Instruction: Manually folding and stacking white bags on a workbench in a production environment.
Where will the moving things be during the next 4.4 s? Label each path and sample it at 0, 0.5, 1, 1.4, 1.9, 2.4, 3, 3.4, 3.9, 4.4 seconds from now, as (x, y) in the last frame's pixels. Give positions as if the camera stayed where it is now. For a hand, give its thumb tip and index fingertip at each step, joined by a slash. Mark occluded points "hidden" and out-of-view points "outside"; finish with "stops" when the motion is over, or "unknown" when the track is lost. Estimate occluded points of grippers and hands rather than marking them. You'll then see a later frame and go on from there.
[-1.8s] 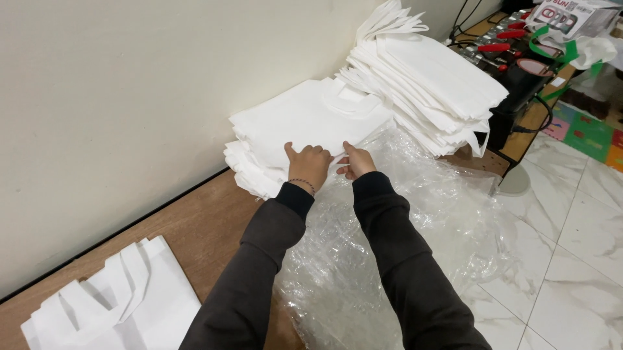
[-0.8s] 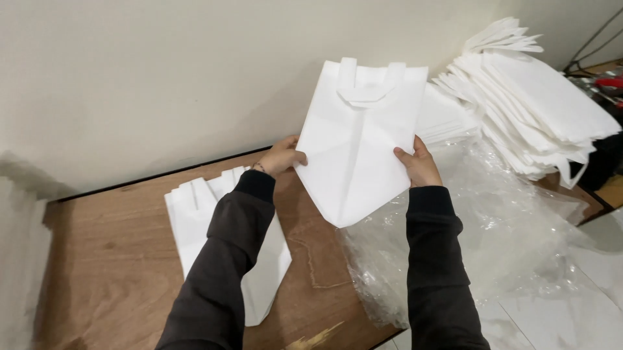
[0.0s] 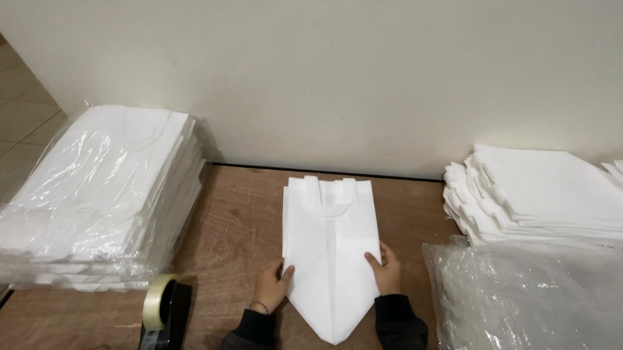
left hand: (292, 265)/(290, 263) (291, 263)/(286, 257) (292, 262)/(286, 256) (297, 265)/(283, 252) (292, 269)/(276, 249) (293, 271)/(281, 249) (293, 271)/(282, 248) (294, 270)/(284, 249) (292, 271)/(284, 251) (292, 271)/(283, 255)
right hand: (366, 253)/(377, 240) (362, 251)/(376, 242) (372, 255)/(384, 242) (372, 256)/(387, 245) (372, 257)/(378, 250) (372, 258)/(378, 251) (373, 258)/(378, 251) (374, 259)/(378, 252) (371, 254)/(378, 250) (370, 256)/(377, 255)

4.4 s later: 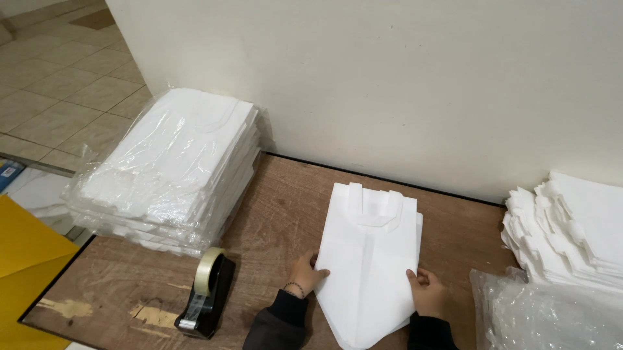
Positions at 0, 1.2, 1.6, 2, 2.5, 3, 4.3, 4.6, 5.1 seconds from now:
white fabric tote bag: (368, 261) (393, 240) stops
white fabric tote bag: (596, 222) (596, 222) (596, 222) outside outside outside (503, 200) (456, 176) (371, 218)
left hand: (329, 271)/(321, 253) (549, 218)/(543, 211) (617, 267)/(616, 250) (612, 263)/(607, 260) (615, 268)/(613, 267) (573, 208)/(570, 204) (492, 192)/(473, 189) (415, 176)/(413, 171) (332, 259)/(330, 250)
right hand: (410, 272)/(417, 272) outside outside outside outside outside (573, 232)/(581, 210) (515, 220)/(525, 193) (403, 267)/(406, 251)

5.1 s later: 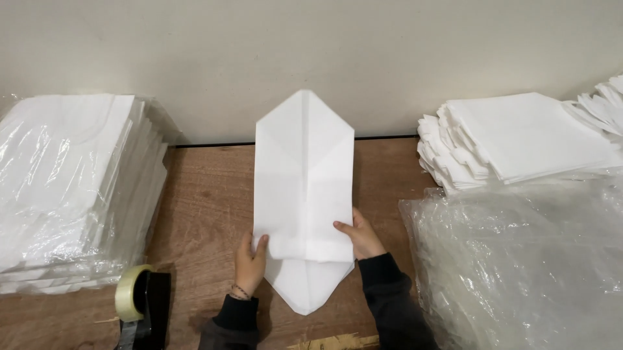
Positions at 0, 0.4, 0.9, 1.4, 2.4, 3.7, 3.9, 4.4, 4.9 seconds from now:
white fabric tote bag: (307, 280) (307, 280) (307, 280) (307, 280) (307, 280) (257, 221) (254, 227) (252, 219) (279, 217)
white fabric tote bag: (305, 183) (303, 206) (302, 213) (300, 214) (299, 216) (320, 210) (328, 208) (320, 210) (320, 209)
left hand: (265, 235)/(264, 227) (275, 252)/(263, 240) (273, 261)/(251, 238) (270, 252)/(250, 233) (269, 249)/(250, 236) (267, 255)/(254, 244) (251, 251)/(243, 239) (256, 245)/(250, 230) (292, 244)/(278, 206)
right hand: (334, 221)/(337, 205) (341, 230)/(355, 210) (341, 238)/(350, 225) (341, 234)/(348, 219) (341, 235)/(346, 221) (363, 222)/(367, 214) (372, 220)/(374, 213) (364, 221)/(369, 213) (348, 221)/(365, 216)

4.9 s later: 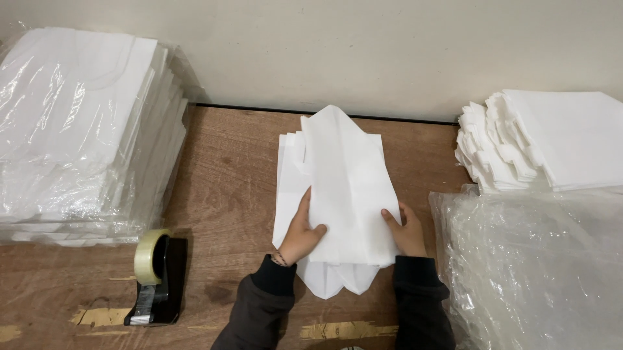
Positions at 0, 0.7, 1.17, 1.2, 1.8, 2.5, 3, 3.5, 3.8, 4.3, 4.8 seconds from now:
white fabric tote bag: (316, 199) (327, 281) (328, 295) stops
white fabric tote bag: (350, 192) (334, 195) (327, 193) (326, 193) (334, 208) (327, 209) (327, 216) (315, 178) stops
left hand: (323, 228)/(310, 185) (302, 227)/(283, 203) (304, 206)/(276, 195) (304, 205)/(277, 194) (306, 222)/(281, 194) (294, 209)/(281, 197) (323, 150)/(306, 135) (527, 149)/(522, 140) (552, 181)/(552, 169) (547, 186)/(541, 177) (537, 174)/(536, 168)
right hand: (380, 209)/(396, 205) (370, 210)/(383, 204) (367, 219)/(381, 200) (367, 221)/(381, 199) (371, 224)/(381, 204) (374, 211)/(384, 204) (430, 169)/(436, 167) (588, 168)/(580, 171) (595, 182)/(584, 185) (595, 184)/(583, 185) (582, 186)/(575, 183)

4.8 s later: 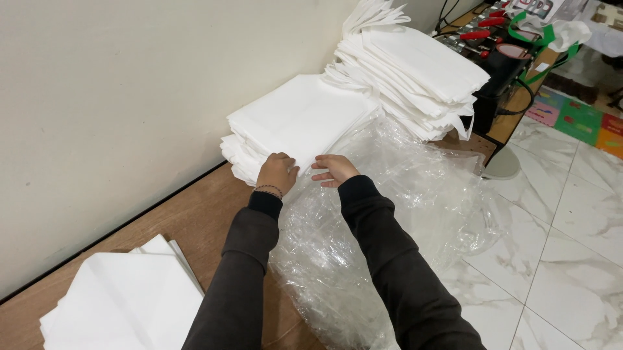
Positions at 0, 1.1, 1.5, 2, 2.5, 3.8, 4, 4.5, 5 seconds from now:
white fabric tote bag: (302, 119) (308, 130) (286, 147) (182, 217) (59, 347) outside outside outside outside
left hand: (296, 168)/(294, 163) (304, 181)/(297, 174) (213, 148)/(212, 156) (110, 265)/(94, 245) outside outside outside outside outside
right hand: (317, 162)/(318, 158) (303, 149)/(314, 153) (304, 146)/(304, 136) (220, 208)/(219, 171) (138, 307)/(135, 251) outside/(211, 343) outside/(211, 333) outside/(213, 333) outside

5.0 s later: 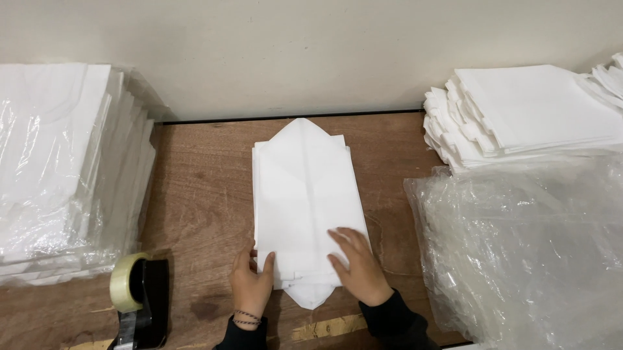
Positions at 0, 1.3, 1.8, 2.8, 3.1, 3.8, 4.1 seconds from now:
white fabric tote bag: (310, 204) (309, 200) (329, 199) (332, 199) (325, 199) (342, 198) (340, 199)
left hand: (272, 254)/(253, 241) (293, 262)/(291, 249) (348, 266)/(345, 245) (279, 247)/(267, 253) (313, 245)/(312, 242) (259, 250)/(235, 240) (269, 259)/(254, 252)
right hand: (331, 257)/(330, 230) (331, 268)/(344, 293) (324, 276)/(323, 263) (335, 268)/(334, 251) (325, 276)/(325, 259) (336, 263)/(348, 241) (333, 263)/(348, 239)

